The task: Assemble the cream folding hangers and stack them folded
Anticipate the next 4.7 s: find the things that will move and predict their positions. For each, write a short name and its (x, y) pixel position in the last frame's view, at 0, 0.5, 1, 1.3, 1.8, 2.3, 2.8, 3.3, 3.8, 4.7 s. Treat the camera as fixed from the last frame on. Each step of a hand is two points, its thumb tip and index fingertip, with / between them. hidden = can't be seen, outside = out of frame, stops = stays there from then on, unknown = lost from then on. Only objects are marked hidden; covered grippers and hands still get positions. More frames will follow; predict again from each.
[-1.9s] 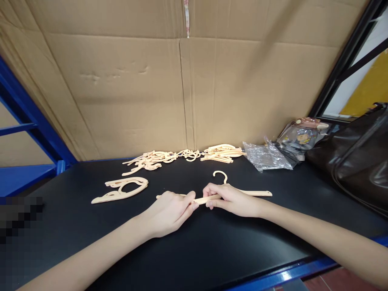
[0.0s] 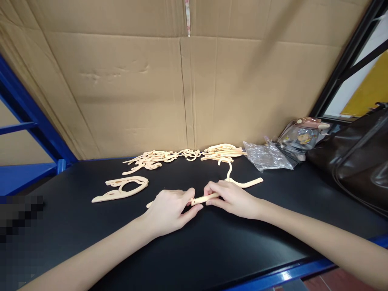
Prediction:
cream notched hanger end piece: (165, 201) (173, 196) (173, 196) (175, 196) (173, 197) (169, 200) (166, 201) (164, 201) (164, 190) (170, 183)
left hand: (199, 205)/(188, 206) (197, 203)/(188, 208) (197, 203)/(188, 209) (200, 203)/(190, 211) (199, 201)/(189, 209) (197, 199)/(200, 195) (196, 201)/(201, 191) (194, 204)/(202, 194) (196, 194)/(193, 196) (191, 188)/(195, 190)
right hand: (207, 202)/(207, 201) (205, 204)/(208, 203) (205, 205)/(210, 204) (204, 206)/(210, 205) (204, 204)/(209, 203) (204, 204)/(208, 202) (204, 205)/(209, 204) (206, 205)/(210, 205) (204, 197)/(208, 196) (205, 197)/(205, 194)

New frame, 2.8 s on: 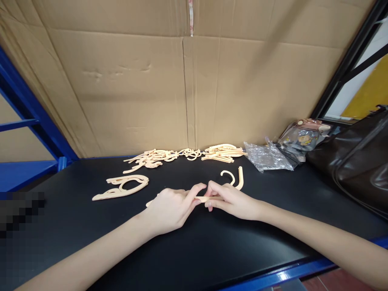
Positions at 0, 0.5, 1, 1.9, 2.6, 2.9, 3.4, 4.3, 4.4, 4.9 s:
cream folding hanger body with hook: (232, 185) (232, 185) (233, 184) (234, 184) (232, 182) (232, 181) (232, 179) (231, 185) (230, 188) (223, 199)
cream notched hanger end piece: (167, 200) (164, 200) (165, 189) (171, 182) (185, 177) (191, 175) (184, 175) (173, 174) (175, 175) (182, 174)
cream notched hanger end piece: hidden hidden hidden (189, 197) (189, 197) (189, 197) (189, 197) (224, 233) (247, 250) (249, 249)
left hand: (196, 200)/(202, 191) (194, 203)/(203, 194) (197, 193)/(193, 196) (192, 187)/(195, 189) (191, 189)/(196, 191) (188, 187)/(198, 186) (190, 186)/(193, 186) (185, 183)/(192, 185) (190, 186)/(195, 186) (192, 188)/(194, 186)
right hand: (205, 204)/(209, 203) (206, 204)/(210, 204) (205, 196)/(209, 195) (206, 196)/(206, 193) (208, 194)/(209, 194) (208, 195)/(210, 194) (208, 191)/(208, 189) (203, 224)/(197, 204) (205, 237)/(197, 212) (246, 267)/(239, 244)

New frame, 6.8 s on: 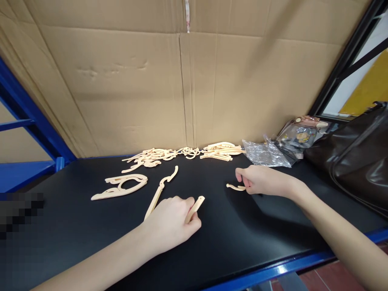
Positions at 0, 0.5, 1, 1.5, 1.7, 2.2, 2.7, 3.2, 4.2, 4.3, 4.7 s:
cream folding hanger body with hook: (159, 213) (162, 207) (162, 197) stops
cream notched hanger end piece: (169, 177) (177, 169) (180, 162) (177, 157) (178, 159) (180, 161) (180, 161) (179, 160) (181, 164) stops
cream notched hanger end piece: (244, 188) (224, 189) (219, 190) (222, 195) (221, 195) (219, 196) (217, 196) (215, 197) (215, 195) (215, 196) (217, 202)
left hand: (192, 215)/(184, 221) (192, 214)/(185, 219) (191, 207)/(197, 208) (203, 199)/(190, 209) (203, 200)/(191, 211) (201, 200)/(199, 207) (201, 199)/(195, 209) (201, 203)/(196, 210) (199, 199)/(201, 197) (198, 201)/(202, 201) (197, 205)/(199, 210)
right hand: (251, 187)/(241, 184) (222, 190)/(227, 195) (218, 192)/(222, 195) (211, 200)/(213, 195) (210, 201)/(211, 198) (211, 200)/(211, 200) (207, 201)/(208, 199) (207, 201)/(209, 201) (205, 202)/(208, 198) (205, 203)/(208, 199) (206, 211)/(211, 205)

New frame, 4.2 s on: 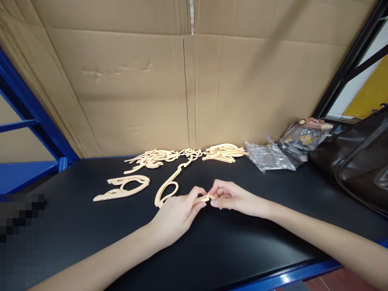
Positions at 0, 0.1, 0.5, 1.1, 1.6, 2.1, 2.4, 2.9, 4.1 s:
cream folding hanger body with hook: (162, 204) (161, 204) (163, 201) (163, 202) (162, 201) (161, 202) (159, 203) (156, 209) (158, 208)
cream notched hanger end piece: (185, 165) (185, 164) (186, 163) (184, 163) (179, 163) (178, 164) (176, 161) (168, 162) (168, 177)
cream notched hanger end piece: (219, 198) (219, 199) (221, 205) (222, 206) (222, 208) (222, 198) (220, 197) stops
left hand: (203, 201)/(205, 199) (202, 203)/(205, 203) (200, 208)/(203, 213) (202, 207)/(205, 212) (203, 209)/(201, 216) (203, 203)/(206, 201) (202, 201)/(207, 201) (210, 202)/(208, 211) (205, 202)/(200, 208)
right hand: (209, 205)/(212, 201) (210, 206)/(212, 202) (211, 215)/(215, 208) (209, 218)/(216, 209) (212, 216)/(214, 211) (211, 205)/(210, 198) (212, 205)/(211, 200) (211, 208)/(209, 204) (207, 207)/(208, 205)

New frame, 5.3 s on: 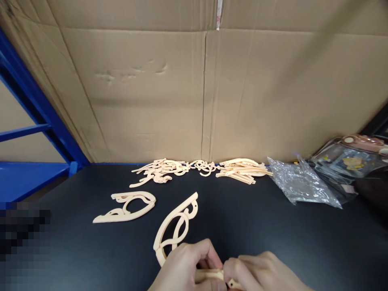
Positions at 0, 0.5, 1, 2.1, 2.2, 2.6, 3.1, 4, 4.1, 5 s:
cream folding hanger body with hook: (162, 251) (166, 238) (166, 253) (192, 261) (193, 258) (196, 258) (208, 227) (210, 212) (209, 212) (215, 219)
cream notched hanger end piece: (185, 218) (192, 216) (192, 222) (197, 224) (197, 221) (195, 221) (188, 213) (174, 225) (174, 226) hidden
cream notched hanger end piece: (237, 285) (242, 281) (246, 277) (248, 216) (248, 214) (251, 215) (269, 234) (262, 226) (261, 223) hidden
left hand: (226, 286)/(216, 281) (224, 273)/(218, 268) (231, 275)/(223, 276) (195, 256)/(203, 223) (193, 265)/(202, 221) (192, 274)/(200, 222) (190, 241)/(183, 207) (189, 231)/(189, 228) (190, 231)/(189, 232) (191, 236)/(196, 236)

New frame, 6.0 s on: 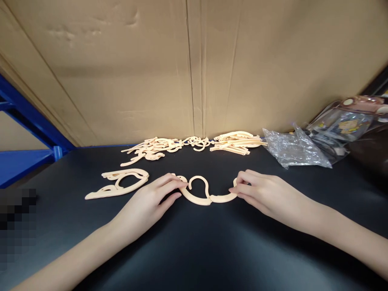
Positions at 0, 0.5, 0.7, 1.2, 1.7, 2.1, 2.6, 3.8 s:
cream folding hanger body with hook: (209, 198) (210, 201) (210, 202) (208, 202) (211, 201) (212, 203) (212, 208) (201, 200)
cream notched hanger end piece: (182, 179) (189, 176) (191, 177) (194, 178) (193, 181) (194, 181) hidden (180, 203)
cream notched hanger end piece: (236, 183) (230, 176) (218, 174) (207, 176) (209, 176) (207, 177) (205, 179) (198, 186)
left hand: (180, 193)/(189, 187) (186, 210)/(198, 191) (186, 211)/(199, 192) (182, 202)/(198, 193) (180, 202)/(202, 195) (182, 201)/(199, 197) (187, 207)/(197, 202) (188, 215)/(198, 184)
right hand: (242, 191)/(237, 197) (238, 197)/(232, 194) (234, 204)/(223, 191) (229, 214)/(215, 190) (227, 212)/(223, 194) (229, 211)/(222, 194) (229, 214)/(219, 191) (229, 231)/(212, 199)

